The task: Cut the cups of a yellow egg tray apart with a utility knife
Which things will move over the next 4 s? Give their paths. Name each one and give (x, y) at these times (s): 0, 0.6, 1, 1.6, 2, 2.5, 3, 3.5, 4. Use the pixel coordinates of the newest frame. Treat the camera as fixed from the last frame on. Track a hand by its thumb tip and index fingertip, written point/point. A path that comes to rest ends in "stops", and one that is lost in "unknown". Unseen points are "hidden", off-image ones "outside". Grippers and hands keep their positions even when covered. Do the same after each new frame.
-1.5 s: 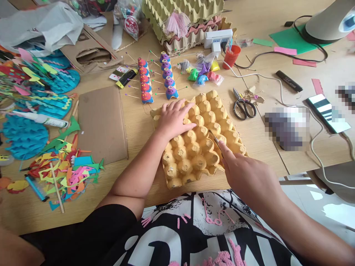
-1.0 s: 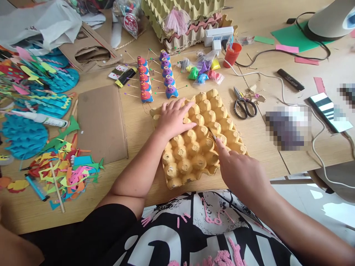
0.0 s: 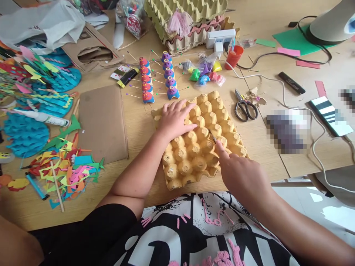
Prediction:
utility knife: (214, 139) (213, 135) (212, 135) (215, 139) (215, 139) (225, 154) (221, 151) stops
right hand: (231, 162)/(217, 141) (228, 159)/(216, 137) (228, 159)/(216, 137) (231, 161)/(219, 140) (224, 156)/(218, 138) (235, 169)/(228, 149) (241, 179)/(226, 153) stops

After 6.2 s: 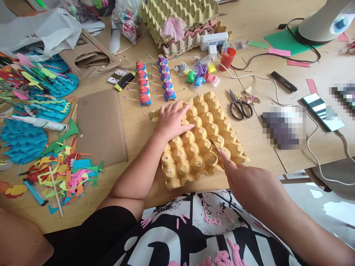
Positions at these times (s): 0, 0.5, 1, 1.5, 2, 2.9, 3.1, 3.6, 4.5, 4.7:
utility knife: (217, 150) (217, 150) (216, 149) (216, 147) (214, 138) stops
yellow egg tray: (197, 140) (196, 139) (197, 139) (195, 138) (194, 131) stops
left hand: (191, 124)/(191, 105) (192, 125)/(191, 105) (203, 160)/(204, 128) (199, 167)/(202, 139) (197, 156)/(200, 130) (193, 140)/(194, 117) (170, 102)/(172, 86) (172, 96)/(172, 78) (168, 96)/(168, 84) (168, 97)/(168, 83)
right hand: (240, 175)/(222, 150) (232, 171)/(220, 148) (229, 166)/(220, 146) (227, 163)/(220, 142) (221, 151)/(218, 133) (223, 154)/(216, 135) (222, 154)/(217, 135) (224, 153)/(217, 135) (221, 153)/(215, 136) (221, 153)/(214, 135)

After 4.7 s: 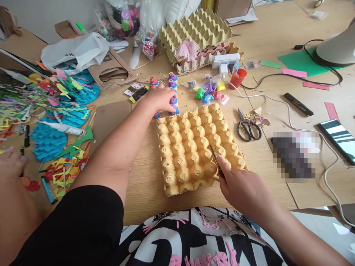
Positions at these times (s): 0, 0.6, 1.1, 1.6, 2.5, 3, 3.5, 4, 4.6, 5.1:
red and blue egg-carton boat: (155, 88) (155, 88) (155, 88) (155, 88) (155, 97) (154, 96) (153, 93) (155, 92) (155, 87) (154, 92)
left hand: (176, 112)/(177, 99) (176, 111)/(176, 97) (175, 111)/(172, 97) (173, 106)/(169, 88) (159, 118)/(156, 108) (154, 117)/(155, 110) (158, 114)/(154, 105) (155, 111)/(155, 102) (166, 113)/(166, 100) (190, 130)/(192, 123)
right hand: (223, 177)/(218, 155) (223, 177)/(217, 156) (224, 178)/(218, 156) (224, 177)/(219, 155) (224, 177)/(217, 155) (222, 176)/(217, 154) (225, 176)/(220, 155) (225, 177)/(220, 155) (225, 177)/(220, 155) (219, 169)/(217, 149)

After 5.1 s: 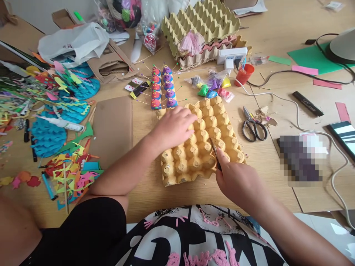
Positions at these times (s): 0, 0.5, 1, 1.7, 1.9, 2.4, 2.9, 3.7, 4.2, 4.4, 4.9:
utility knife: (216, 154) (214, 151) (213, 148) (212, 148) (212, 147) (214, 152) (214, 154) (214, 153) (214, 150) stops
left hand: (193, 129)/(195, 121) (208, 148)/(208, 130) (208, 149)/(209, 130) stops
right hand: (222, 170)/(220, 149) (219, 164)/(219, 146) (220, 164)/(216, 145) (218, 163)/(215, 144) (218, 163)/(214, 144) (219, 166)/(216, 148) (219, 168)/(216, 149) (221, 170)/(216, 151) (222, 167)/(218, 149) stops

